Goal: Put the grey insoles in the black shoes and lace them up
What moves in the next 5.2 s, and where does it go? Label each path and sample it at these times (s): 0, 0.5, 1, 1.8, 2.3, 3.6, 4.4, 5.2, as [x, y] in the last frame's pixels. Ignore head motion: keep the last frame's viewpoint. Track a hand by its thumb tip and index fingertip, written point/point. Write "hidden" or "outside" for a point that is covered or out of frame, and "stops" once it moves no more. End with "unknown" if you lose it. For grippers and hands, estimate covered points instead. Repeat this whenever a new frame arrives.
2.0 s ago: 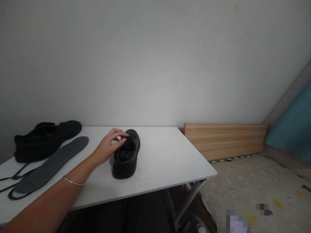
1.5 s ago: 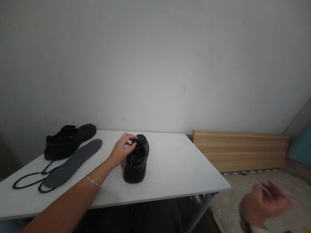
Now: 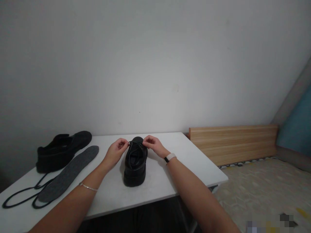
left hand: [130, 143]/[128, 145] [131, 144]/[129, 144] [130, 144]/[128, 143] [127, 141]/[126, 142] [129, 144]/[128, 144] [130, 145]/[129, 146] [124, 140]/[124, 142] [122, 139]/[120, 144]
right hand: [143, 144]/[144, 143] [142, 145]/[144, 144] [143, 143]/[145, 143] [142, 142]/[144, 142] [142, 146]/[143, 145] [142, 143]/[143, 142] [144, 139]/[141, 140] [158, 132]/[156, 132]

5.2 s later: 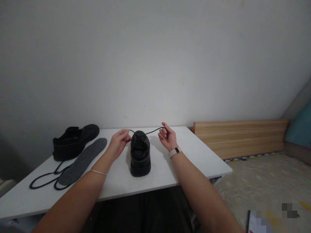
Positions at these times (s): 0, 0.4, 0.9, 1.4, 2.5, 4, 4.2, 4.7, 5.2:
left hand: [130, 131]/[128, 135] [133, 132]/[132, 136] [129, 131]/[128, 133] [132, 133]/[131, 132] [118, 126]/[120, 130] [131, 133]/[131, 135] [131, 135]/[129, 132] [133, 136]/[132, 138] [134, 136]/[132, 139]
right hand: [164, 125]/[162, 125] [152, 131]/[149, 131] [150, 134]/[148, 134] [146, 137]/[145, 136] [155, 128]/[149, 124] [151, 132]/[154, 130] [151, 131]/[154, 129] [147, 138]/[147, 133] [146, 138]/[146, 134]

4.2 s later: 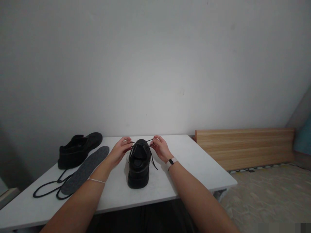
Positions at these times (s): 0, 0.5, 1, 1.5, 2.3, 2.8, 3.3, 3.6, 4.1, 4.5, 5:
left hand: [133, 144]/[131, 141] [135, 144]/[134, 147] [136, 145]/[134, 148] [132, 141]/[131, 144] [133, 142]/[130, 145] [135, 143]/[132, 149] [127, 137]/[127, 142] [124, 136]/[125, 142] [133, 143]/[132, 145] [136, 145]/[135, 146] [134, 142]/[133, 142]
right hand: [153, 140]/[155, 138] [148, 147]/[149, 142] [147, 146]/[148, 142] [151, 142]/[152, 139] [153, 141]/[154, 140] [148, 146]/[148, 143] [157, 138]/[158, 137] [157, 139]/[156, 138] [148, 144]/[148, 145] [147, 145]/[148, 145] [147, 142]/[147, 143]

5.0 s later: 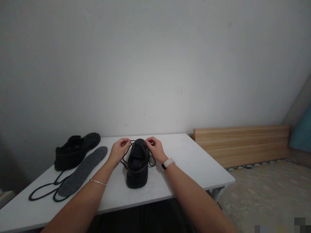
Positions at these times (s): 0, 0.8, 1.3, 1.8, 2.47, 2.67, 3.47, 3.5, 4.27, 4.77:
black shoelace: [144, 144] [144, 141] [138, 138] [143, 142] [138, 137] [139, 135] [107, 149] [106, 153] [76, 172] [76, 172]
left hand: [132, 142]/[131, 142] [132, 144]/[131, 143] [125, 138]/[123, 139] [132, 145]/[130, 149] [119, 136]/[119, 139] [118, 134]/[116, 140] [104, 129]/[105, 136] [101, 131]/[102, 137] [137, 155]/[144, 142] [140, 144]/[142, 146]
right hand: [145, 141]/[145, 142] [151, 140]/[152, 138] [150, 140]/[151, 141] [148, 143]/[151, 143] unknown

